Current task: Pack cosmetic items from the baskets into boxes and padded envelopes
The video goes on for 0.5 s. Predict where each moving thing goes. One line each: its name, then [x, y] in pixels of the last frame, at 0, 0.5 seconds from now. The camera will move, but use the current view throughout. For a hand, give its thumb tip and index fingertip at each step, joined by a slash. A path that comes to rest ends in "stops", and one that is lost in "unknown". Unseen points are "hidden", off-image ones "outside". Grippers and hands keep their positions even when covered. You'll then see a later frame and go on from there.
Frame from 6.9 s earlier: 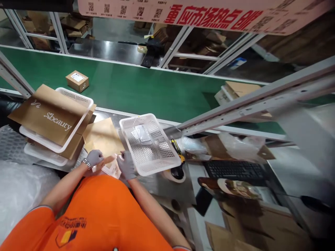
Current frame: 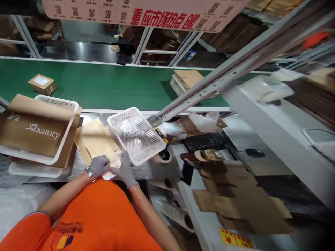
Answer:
pale pink flat sachet: [113, 167] [121, 162]
slim golden cosmetic packet: [115, 163] [123, 169]
left hand: [108, 163]/[108, 166] [117, 170]/[118, 173]
right hand: [111, 166]/[122, 150] [128, 168]/[124, 159]

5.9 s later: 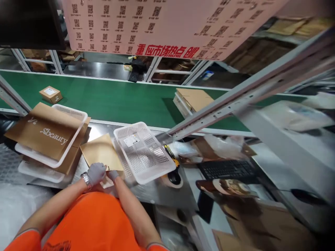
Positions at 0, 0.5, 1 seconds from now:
left hand: [104, 171]/[105, 169] [105, 181]/[103, 180] [108, 177]/[110, 166]

